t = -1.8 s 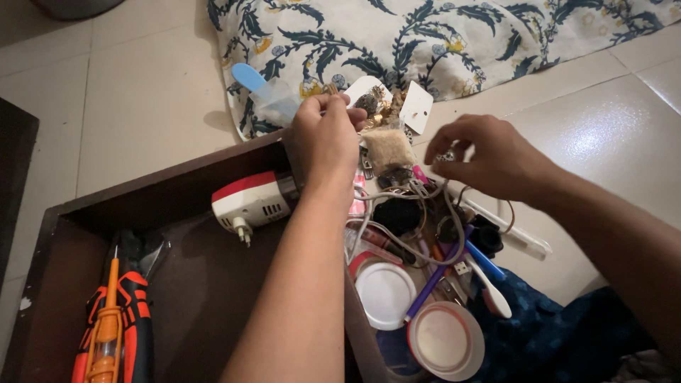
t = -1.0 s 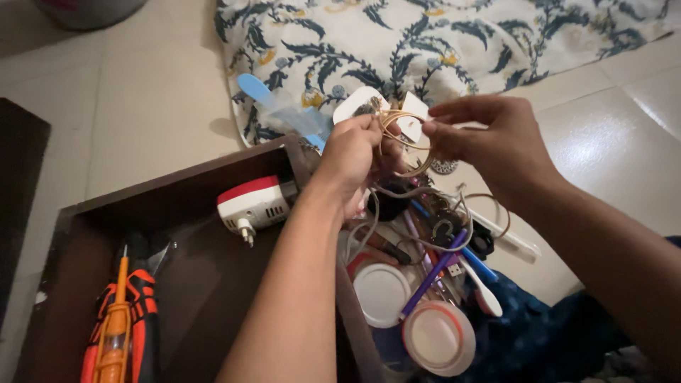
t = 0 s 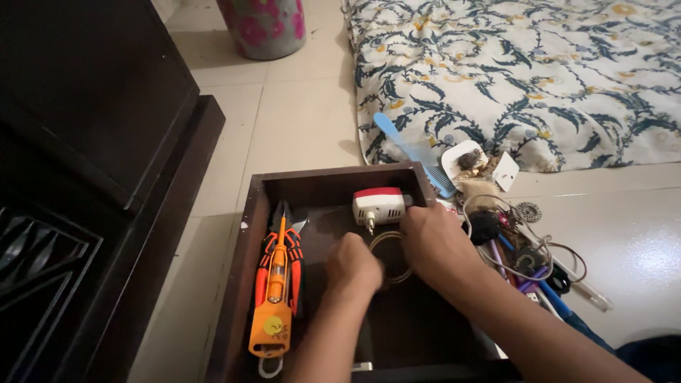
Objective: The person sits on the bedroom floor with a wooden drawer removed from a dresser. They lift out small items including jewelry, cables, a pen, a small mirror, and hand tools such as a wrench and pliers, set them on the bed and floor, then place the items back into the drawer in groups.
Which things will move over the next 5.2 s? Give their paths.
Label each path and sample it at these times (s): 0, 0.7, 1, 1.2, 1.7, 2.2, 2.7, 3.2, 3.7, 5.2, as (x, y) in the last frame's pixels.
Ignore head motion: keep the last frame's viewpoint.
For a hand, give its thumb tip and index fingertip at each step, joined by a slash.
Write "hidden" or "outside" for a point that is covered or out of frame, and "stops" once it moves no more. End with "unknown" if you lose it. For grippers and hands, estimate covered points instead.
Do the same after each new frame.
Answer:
gold bangles: (389, 256) (409, 288) stops
dark wooden drawer: (346, 277) (346, 277) (346, 277) (346, 277) (348, 284) (341, 272) (356, 250) stops
small black round object: (484, 226) (484, 226) hidden hidden hidden hidden (491, 213) (513, 211) (358, 180) hidden
left hand: (364, 257)/(362, 249) (394, 307)/(385, 272) (402, 311)/(392, 288) (393, 271)/(392, 274) outside/(410, 338) (415, 270)/(407, 266) (420, 203)/(411, 204) (416, 193)/(407, 198) (349, 176)/(342, 186) (349, 190)/(339, 182)
right hand: (408, 234)/(410, 236) (418, 259)/(408, 245) (451, 250)/(449, 237) (454, 254)/(452, 241) (448, 284)/(461, 285) (439, 260)/(455, 271) (493, 223)/(494, 198) (499, 227)/(513, 203) (389, 205)/(395, 170) (453, 197)/(454, 190)

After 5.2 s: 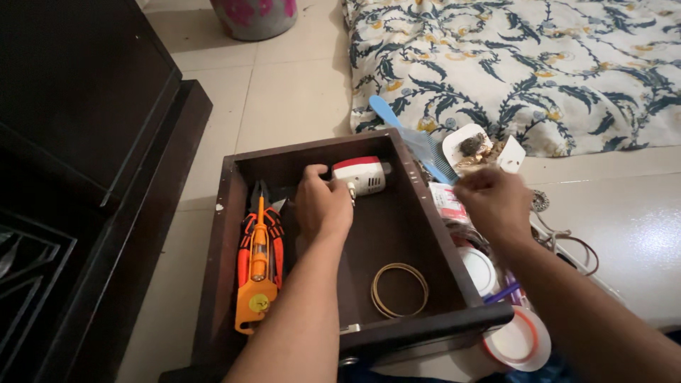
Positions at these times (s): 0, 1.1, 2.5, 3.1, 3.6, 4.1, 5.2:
red and white packet: (448, 202) (367, 203) (389, 209) (389, 209) (389, 209) (389, 209) hidden
small metal clips: hidden hidden (436, 186) (462, 185) (421, 184) (366, 220) (382, 214)
light blue comb: (414, 139) (414, 139) (414, 139) (414, 139) (414, 139) (414, 139) (428, 126)
left hand: (334, 181)/(323, 172) (352, 202)/(343, 213) (348, 192)/(336, 191) (400, 197)/(395, 197) (362, 155)/(389, 172) (374, 171)/(380, 188) (373, 180)/(397, 194)
right hand: (450, 188)/(452, 179) (391, 209)/(381, 201) (427, 189)/(444, 184) (464, 190)/(472, 191) (449, 172)/(438, 166) (461, 145)/(461, 135) (469, 135)/(467, 123)

